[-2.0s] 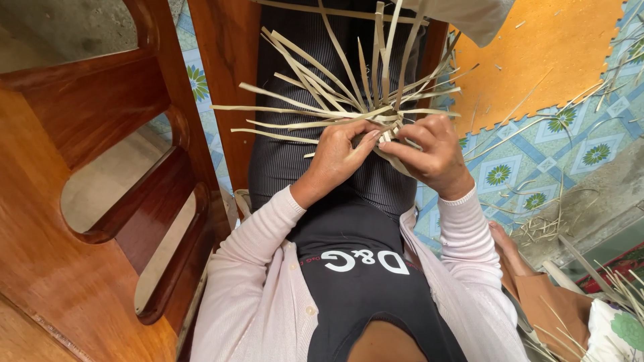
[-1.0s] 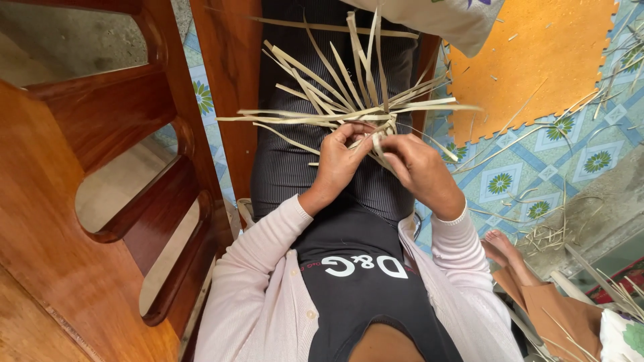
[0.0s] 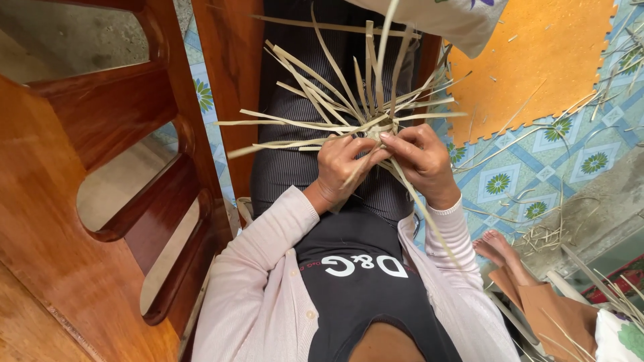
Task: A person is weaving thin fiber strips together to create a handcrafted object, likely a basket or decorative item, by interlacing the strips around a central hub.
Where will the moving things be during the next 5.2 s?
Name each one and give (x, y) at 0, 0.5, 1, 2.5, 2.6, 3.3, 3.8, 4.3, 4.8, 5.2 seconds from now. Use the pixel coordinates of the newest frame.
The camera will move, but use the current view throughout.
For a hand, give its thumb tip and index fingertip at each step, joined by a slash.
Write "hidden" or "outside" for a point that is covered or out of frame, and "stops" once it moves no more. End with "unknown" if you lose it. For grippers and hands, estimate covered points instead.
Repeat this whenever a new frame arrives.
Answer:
left hand: (381, 153)/(388, 150) (380, 152)/(392, 151) (382, 137)/(379, 136) (368, 146)/(382, 133) (358, 145)/(367, 134) (372, 137)/(363, 139) (375, 139)/(375, 141) (377, 135)/(381, 138) stops
right hand: (391, 142)/(382, 137) (391, 144)/(380, 135) (381, 145)/(392, 139) (397, 145)/(403, 132) (389, 140)/(393, 125) (380, 142)/(390, 128) (409, 147)/(401, 143) (381, 149)/(380, 148) (382, 152)/(381, 150) (391, 147)/(385, 142)

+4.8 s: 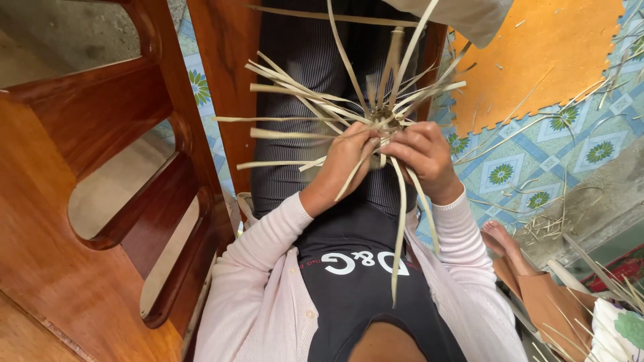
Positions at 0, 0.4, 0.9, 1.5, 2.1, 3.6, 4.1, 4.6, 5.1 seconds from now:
left hand: (380, 139)/(382, 138) (382, 135)/(386, 134) (382, 133)/(383, 135) (383, 125)/(385, 124) (384, 121)/(385, 120) (388, 127)/(386, 125) (387, 144)/(382, 132) (385, 129)/(387, 128) (379, 126)/(380, 125)
right hand: (384, 152)/(383, 149) (394, 147)/(388, 142) (385, 119)/(390, 111) (387, 102)/(390, 103) (390, 114)/(394, 87) (383, 118)/(387, 112) (380, 113)/(383, 115) (383, 113)/(386, 108) (392, 143)/(391, 144)

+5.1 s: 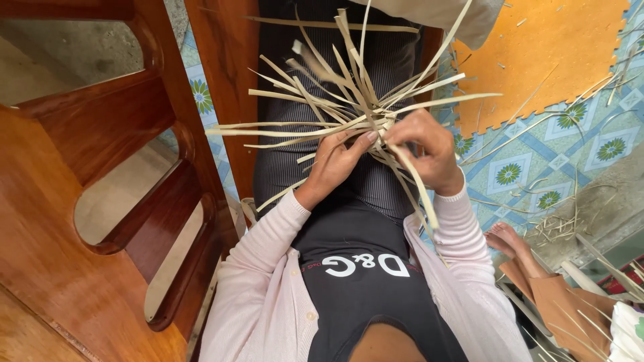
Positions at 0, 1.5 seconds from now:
left hand: (376, 130)/(377, 128) (357, 137)/(358, 139)
right hand: (389, 146)/(388, 146) (391, 140)/(383, 127)

